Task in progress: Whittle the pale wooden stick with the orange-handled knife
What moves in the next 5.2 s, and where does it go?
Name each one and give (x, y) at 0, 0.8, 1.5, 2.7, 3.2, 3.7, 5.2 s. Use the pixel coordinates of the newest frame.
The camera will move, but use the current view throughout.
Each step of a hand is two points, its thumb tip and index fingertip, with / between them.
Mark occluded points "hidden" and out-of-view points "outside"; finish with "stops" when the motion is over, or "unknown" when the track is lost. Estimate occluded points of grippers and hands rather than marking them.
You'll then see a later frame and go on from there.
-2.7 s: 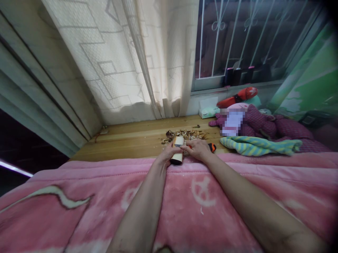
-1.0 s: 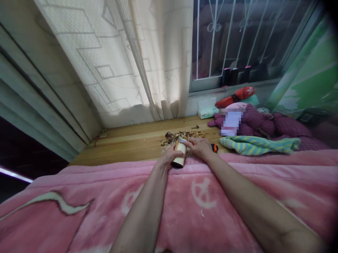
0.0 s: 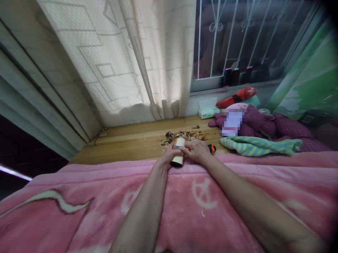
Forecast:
left hand: (183, 155)/(182, 143) (183, 155)/(183, 143) (183, 155)/(183, 144) (177, 138)/(183, 144) (171, 137)/(181, 142) stops
right hand: (182, 147)/(187, 147) (183, 144)/(189, 146) (182, 145)/(188, 147) (187, 140)/(192, 145) (179, 154)/(186, 153) (181, 153)/(187, 152) (180, 152)/(186, 150)

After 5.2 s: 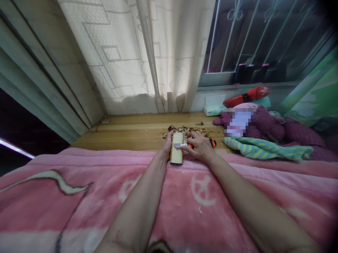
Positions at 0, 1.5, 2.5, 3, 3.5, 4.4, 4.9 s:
right hand: (182, 147)/(187, 146) (184, 145)/(190, 146) (186, 143)/(192, 144) (180, 149)/(188, 148) (184, 145)/(192, 147) (188, 142)/(195, 144) (189, 142)/(196, 143)

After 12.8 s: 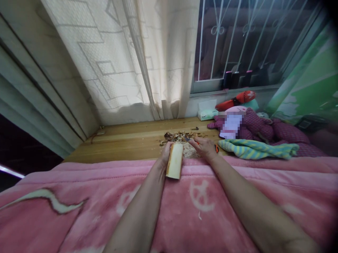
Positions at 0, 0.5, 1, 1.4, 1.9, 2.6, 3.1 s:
orange-handled utility knife: (202, 144) (191, 148) (198, 145) (191, 147) stops
left hand: (175, 143)/(185, 147) (171, 140)/(177, 144) (169, 141)/(178, 144) (169, 140)/(175, 144) unknown
right hand: (190, 141)/(196, 145) (179, 146)/(186, 149) (186, 140)/(192, 144) (180, 146)/(186, 150) (182, 143)/(187, 147) (181, 145)/(187, 149) (179, 146)/(186, 150)

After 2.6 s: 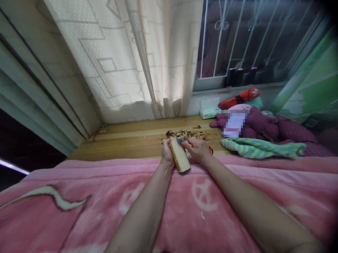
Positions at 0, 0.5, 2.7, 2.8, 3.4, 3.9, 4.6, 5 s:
right hand: (183, 143)/(189, 148) (181, 145)/(188, 148) (182, 136)/(184, 144) (183, 136)/(185, 144) (180, 145)/(185, 150) (179, 143)/(183, 149) (185, 137)/(187, 145) (182, 145)/(187, 151)

